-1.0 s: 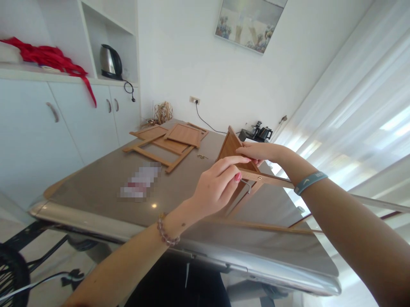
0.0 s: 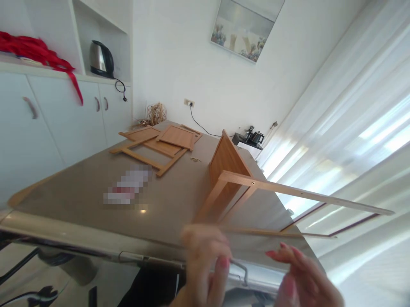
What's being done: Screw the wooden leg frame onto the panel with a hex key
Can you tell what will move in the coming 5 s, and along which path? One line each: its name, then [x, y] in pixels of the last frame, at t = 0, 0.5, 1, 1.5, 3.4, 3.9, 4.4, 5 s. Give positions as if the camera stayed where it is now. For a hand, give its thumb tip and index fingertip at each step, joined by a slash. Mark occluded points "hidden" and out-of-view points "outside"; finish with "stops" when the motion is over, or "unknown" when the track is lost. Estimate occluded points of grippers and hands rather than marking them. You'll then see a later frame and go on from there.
metal hex key: [238, 266] [266, 267] [273, 194] [251, 177] [258, 187] hidden hidden [278, 172]
wooden shelf panel: [225, 164] [225, 164] [225, 164] [229, 144] hidden [218, 141] [218, 141] [230, 144]
left hand: [221, 255]/[228, 264] [255, 258]/[268, 286] [256, 151]/[260, 159] [264, 178]/[258, 180] unknown
right hand: [280, 273]/[284, 244] [265, 281]/[245, 258] [273, 205]/[259, 204] [255, 197]/[246, 199] [254, 189]/[251, 209] [254, 189]/[249, 205] unknown

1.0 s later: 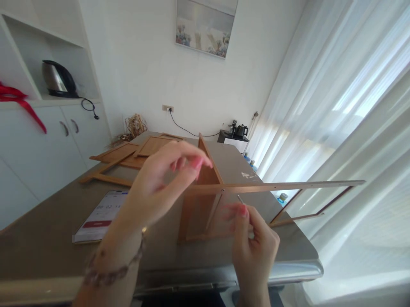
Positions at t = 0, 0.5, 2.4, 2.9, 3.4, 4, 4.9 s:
metal hex key: [241, 200] [224, 184] [229, 194] hidden hidden [245, 175] [241, 174]
wooden shelf panel: [206, 171] [204, 150] hidden [185, 153] [185, 153] [198, 153] [197, 153]
long wooden leg frame: [269, 187] [263, 189] hidden [257, 187] [257, 187] [257, 187] [273, 178]
left hand: [199, 170]/[210, 175] [230, 186]/[228, 187] unknown
right hand: [241, 213]/[229, 214] [228, 205]/[220, 209] [224, 198]/[226, 219] [225, 198]/[224, 214] unknown

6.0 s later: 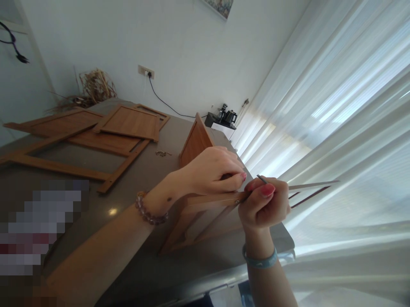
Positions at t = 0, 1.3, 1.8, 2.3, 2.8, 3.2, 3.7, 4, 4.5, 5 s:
metal hex key: [262, 180] [266, 188] [273, 204] [284, 227] [241, 211] [243, 214] [245, 213] [241, 214] [239, 208] [239, 207]
wooden shelf panel: [197, 143] [194, 142] [195, 143] [195, 144] [191, 144] [187, 144] stops
long wooden leg frame: [293, 188] [291, 185] [288, 187] [272, 191] [271, 191] stops
left hand: [243, 176]/[224, 182] [229, 202]/[225, 194] [225, 201]/[223, 194] [225, 201]/[222, 193] [230, 205]/[222, 192] [231, 205]/[221, 192] [229, 205]/[222, 192] [229, 204]/[222, 192] [228, 204]/[221, 189] [229, 204]/[219, 189]
right hand: [260, 187]/[249, 187] [261, 196]/[249, 191] unknown

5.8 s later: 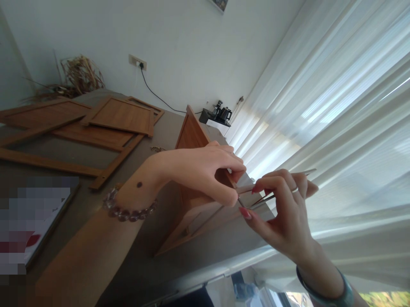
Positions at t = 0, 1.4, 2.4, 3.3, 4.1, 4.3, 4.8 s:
metal hex key: [250, 206] [231, 218] [240, 206] stops
wooden shelf panel: [191, 137] [193, 137] [195, 137] [199, 137] [203, 137] [197, 135] [201, 138]
long wooden leg frame: [250, 188] [268, 183] [270, 183] [273, 183] stops
left hand: [232, 198]/[224, 186] [234, 200]/[224, 188] [231, 198]/[222, 184] [232, 197]/[225, 186] [242, 184]/[223, 186] [235, 186]/[221, 189] [243, 189]/[222, 191]
right hand: [241, 205]/[255, 193] [243, 206]/[239, 210] [231, 214]/[238, 207] [239, 212]/[237, 214] [239, 210]/[239, 210] [239, 209]/[239, 208] [235, 217]/[221, 231]

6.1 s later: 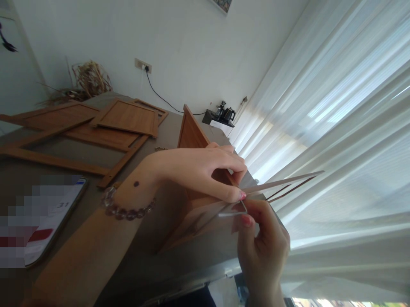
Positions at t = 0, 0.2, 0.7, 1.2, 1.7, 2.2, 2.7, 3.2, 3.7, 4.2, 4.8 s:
metal hex key: [236, 213] [235, 213] [262, 201] [242, 212] [241, 208] [247, 200] [252, 206] [252, 206] [248, 210] [242, 211] [239, 201]
long wooden leg frame: [270, 185] [269, 185] [269, 185] [269, 184] [269, 184] [269, 185] [268, 185] [266, 185] [269, 185] [275, 184] [287, 182]
left hand: [243, 200]/[226, 191] [243, 200]/[226, 190] [243, 199]/[224, 190] [240, 198]/[223, 189] [240, 199]/[224, 189] [245, 197]/[224, 190] [245, 201]/[222, 189] [244, 197]/[223, 189] [237, 197]/[221, 188] [247, 193]/[222, 186] [238, 207]/[228, 193]
right hand: [236, 212]/[235, 217] [245, 209]/[241, 209] [245, 207]/[244, 222] [241, 206]/[235, 222] [229, 217]/[205, 221] [251, 203]/[239, 194] [346, 259]/[315, 288] [274, 186]/[254, 184] [261, 211]/[261, 202] [221, 214]/[180, 235] [260, 205]/[239, 168]

